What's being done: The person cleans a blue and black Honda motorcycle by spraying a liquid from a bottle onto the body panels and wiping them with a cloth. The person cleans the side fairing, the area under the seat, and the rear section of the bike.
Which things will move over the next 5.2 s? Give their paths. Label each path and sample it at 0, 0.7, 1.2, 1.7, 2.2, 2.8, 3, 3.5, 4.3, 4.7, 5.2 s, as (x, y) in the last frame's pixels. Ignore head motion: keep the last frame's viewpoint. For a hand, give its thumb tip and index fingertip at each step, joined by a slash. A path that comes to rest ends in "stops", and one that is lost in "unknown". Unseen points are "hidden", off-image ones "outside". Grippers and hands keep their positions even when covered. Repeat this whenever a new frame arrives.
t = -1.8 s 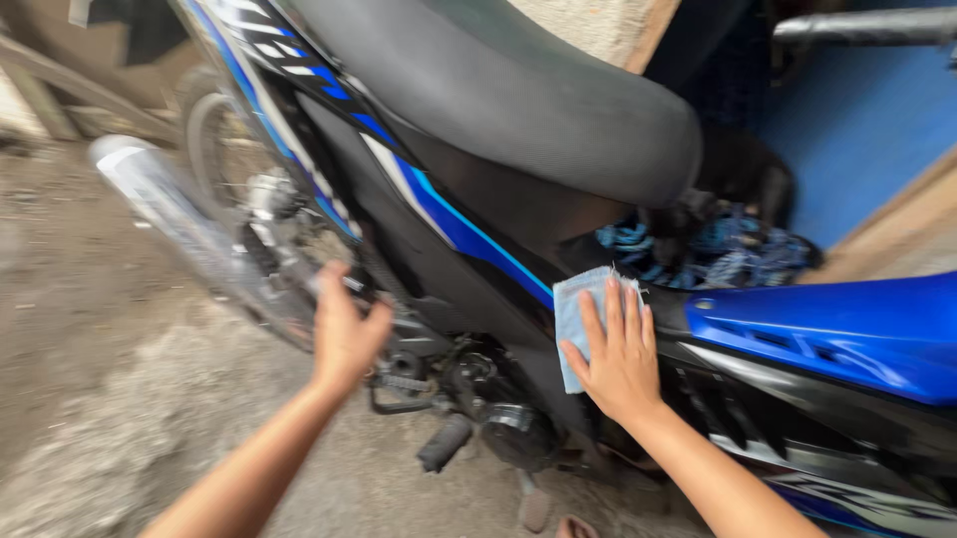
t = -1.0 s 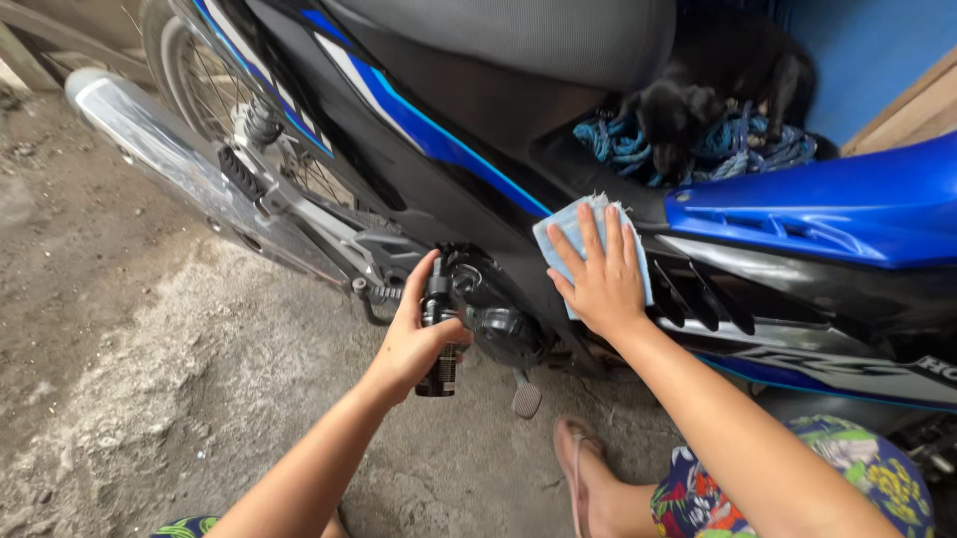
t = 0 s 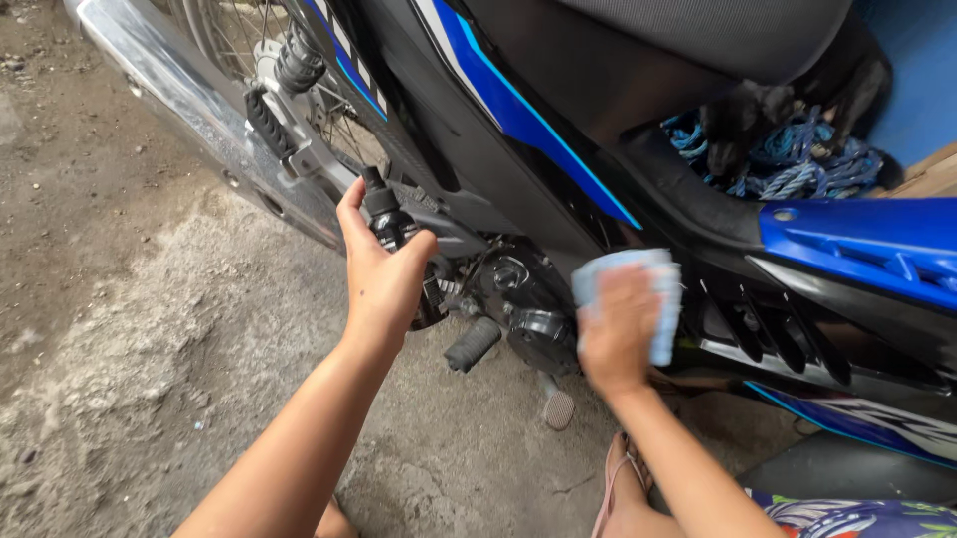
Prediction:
light blue cloth: (628, 303) (522, 284) (517, 254) (519, 300) (514, 273) (523, 285) (529, 293) (521, 283) (563, 338) (527, 312) (539, 318)
black spray bottle: (399, 247) (393, 239) (397, 201) (401, 206) (472, 175) (505, 170) (497, 168) (492, 175) (487, 167) (492, 168) (489, 178)
left hand: (427, 240)/(363, 181) (423, 229)/(354, 177) (423, 211)/(374, 145) (431, 229)/(393, 175) (468, 195)/(468, 144) (482, 197)/(494, 156) (483, 193)/(494, 147) (469, 202)/(481, 170) (466, 201)/(478, 154) (473, 204)/(481, 162) (466, 213)/(477, 173)
right hand: (586, 311)/(610, 268) (502, 299)/(511, 262) (491, 246)/(492, 229) (530, 338)/(522, 298) (537, 299)/(517, 267) (532, 301)/(521, 265) (545, 317)/(540, 282) (544, 312)/(536, 283) (574, 354)/(583, 323) (511, 335)/(497, 300) (547, 347)/(530, 318)

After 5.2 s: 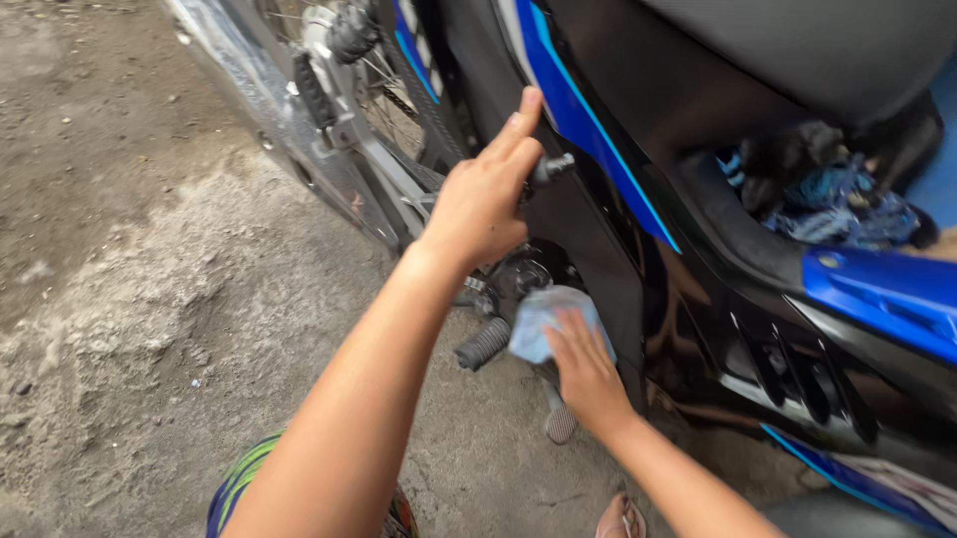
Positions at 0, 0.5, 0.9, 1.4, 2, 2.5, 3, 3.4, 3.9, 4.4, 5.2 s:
light blue cloth: (556, 326) (534, 275) (537, 280) (535, 271) (558, 309) (524, 281) (517, 283) (523, 279) (517, 330) (522, 289) (557, 280)
right hand: (560, 357)/(548, 324) (542, 300)/(525, 263) (529, 294)/(517, 274) (541, 299)/(523, 271) (565, 333)/(545, 302) (531, 298)/(528, 271) (522, 282)/(533, 277) (530, 290)/(530, 265) (521, 333)/(533, 296) (528, 324)/(528, 285) (508, 281)/(501, 247)

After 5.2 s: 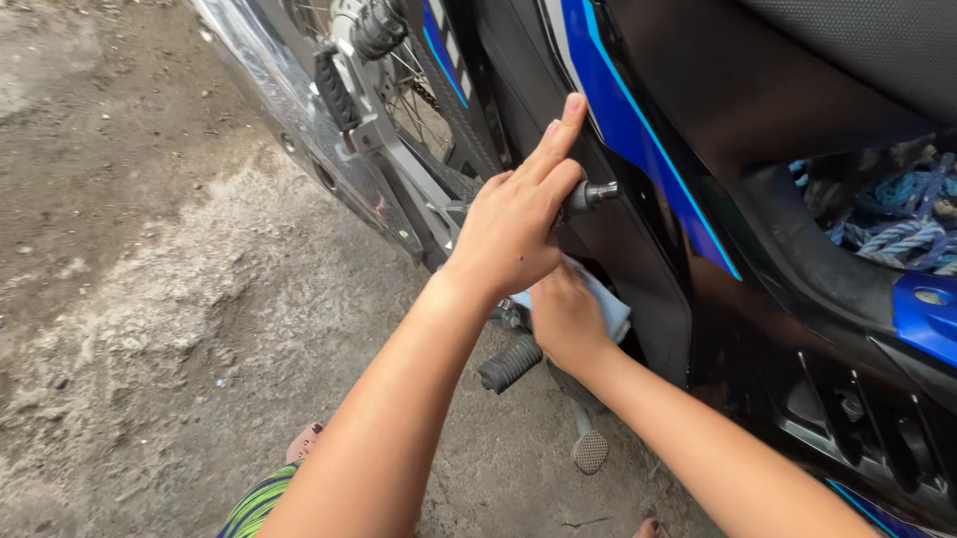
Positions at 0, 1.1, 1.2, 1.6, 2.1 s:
light blue cloth: (592, 302) (574, 288) (583, 296) (581, 281) (626, 304)
right hand: (537, 301)/(530, 263) (507, 277)/(502, 246) (523, 291)/(518, 259) (517, 282)/(511, 256) (615, 330)/(599, 287)

